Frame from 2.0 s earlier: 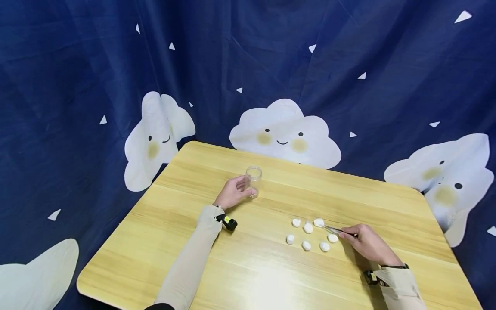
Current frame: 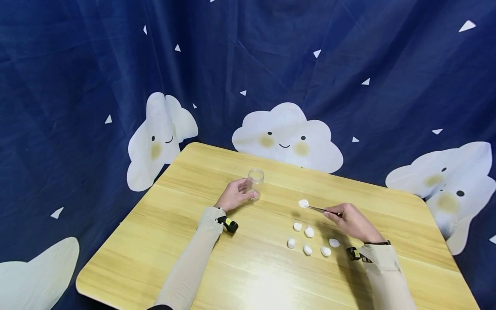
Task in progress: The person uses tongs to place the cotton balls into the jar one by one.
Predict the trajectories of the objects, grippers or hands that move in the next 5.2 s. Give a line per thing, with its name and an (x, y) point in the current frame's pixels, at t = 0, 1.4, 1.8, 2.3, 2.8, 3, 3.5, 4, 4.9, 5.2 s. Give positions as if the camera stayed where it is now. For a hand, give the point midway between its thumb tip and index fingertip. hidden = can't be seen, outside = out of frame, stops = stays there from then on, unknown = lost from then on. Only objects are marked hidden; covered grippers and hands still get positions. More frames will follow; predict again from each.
metal tweezers: (323, 210) (311, 186) (307, 182) (301, 178) (292, 175) (290, 174) (284, 175) (280, 175) (276, 176) (276, 177)
white cotton ball: (303, 203) (291, 179) (288, 177) (282, 173) (273, 170) (271, 169) (265, 170) (262, 172) stops
right hand: (323, 216) (312, 193) (308, 189) (301, 184) (292, 180) (290, 179) (283, 179) (280, 181) stops

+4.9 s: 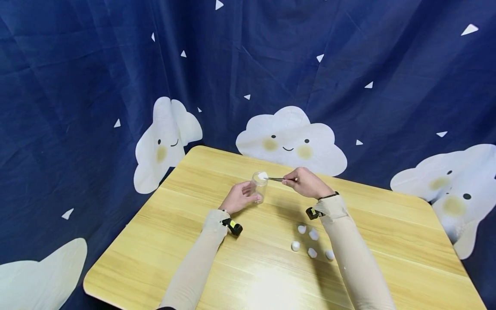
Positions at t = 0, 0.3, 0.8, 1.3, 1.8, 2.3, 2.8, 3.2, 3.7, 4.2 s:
metal tweezers: (281, 179) (280, 180) (280, 180) (279, 180) (279, 180) (285, 179) (295, 186) (305, 190) (315, 198) (327, 206)
white cotton ball: (263, 176) (263, 175) (262, 176) (262, 176) (260, 194) stops
right hand: (281, 184) (281, 184) (280, 184) (280, 186) (279, 186) (286, 187) (298, 194) (306, 199) (316, 206) (327, 213)

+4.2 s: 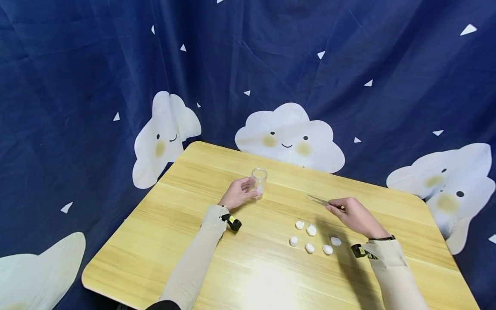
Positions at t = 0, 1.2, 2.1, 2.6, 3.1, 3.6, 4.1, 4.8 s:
metal tweezers: (325, 202) (355, 237) (357, 249) (357, 250) (355, 249) (354, 249) (354, 245) (351, 241)
white cotton ball: (336, 241) (336, 241) (336, 241) (334, 242) (332, 242) (331, 241) (330, 238) (328, 234)
right hand: (325, 209) (355, 243) (356, 256) (356, 257) (355, 259) (355, 258) (354, 254) (350, 248)

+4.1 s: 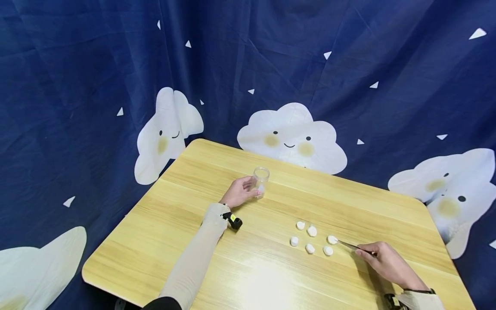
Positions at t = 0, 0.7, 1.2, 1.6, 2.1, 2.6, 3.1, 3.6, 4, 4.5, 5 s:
metal tweezers: (354, 247) (352, 243) (348, 236) (344, 232) (339, 226) (334, 219) (329, 211) (323, 202) (318, 196) (313, 190) (309, 184)
white cotton ball: (332, 239) (330, 235) (326, 230) (322, 225) (317, 219) (313, 213) (308, 205) (302, 197) (297, 191) (293, 186) (289, 179)
right hand: (354, 255) (351, 249) (347, 244) (343, 237) (338, 232) (334, 226) (328, 217) (323, 210) (318, 203) (315, 199) (310, 191)

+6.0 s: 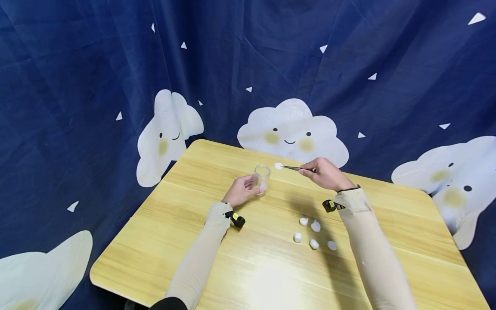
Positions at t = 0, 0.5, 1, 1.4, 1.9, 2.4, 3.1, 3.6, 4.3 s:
metal tweezers: (298, 169) (288, 169) (284, 171) (282, 172) (282, 173) (282, 172) (287, 172) (297, 177) (313, 194)
white cotton ball: (278, 166) (269, 167) (266, 169) (264, 170) (265, 171) (263, 186) stops
right hand: (298, 173) (288, 174) (285, 175) (283, 176) (283, 176) (281, 177) (288, 180) (299, 185) (313, 199)

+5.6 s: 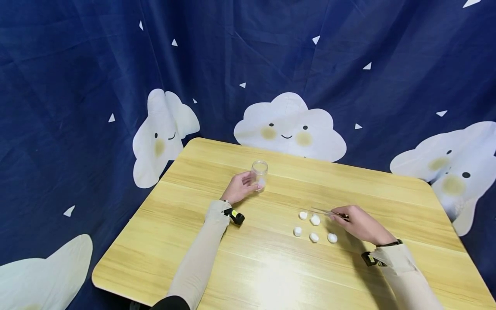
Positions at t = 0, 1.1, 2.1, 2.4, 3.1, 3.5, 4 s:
metal tweezers: (329, 213) (335, 224) stops
right hand: (329, 218) (334, 227) (336, 231) stops

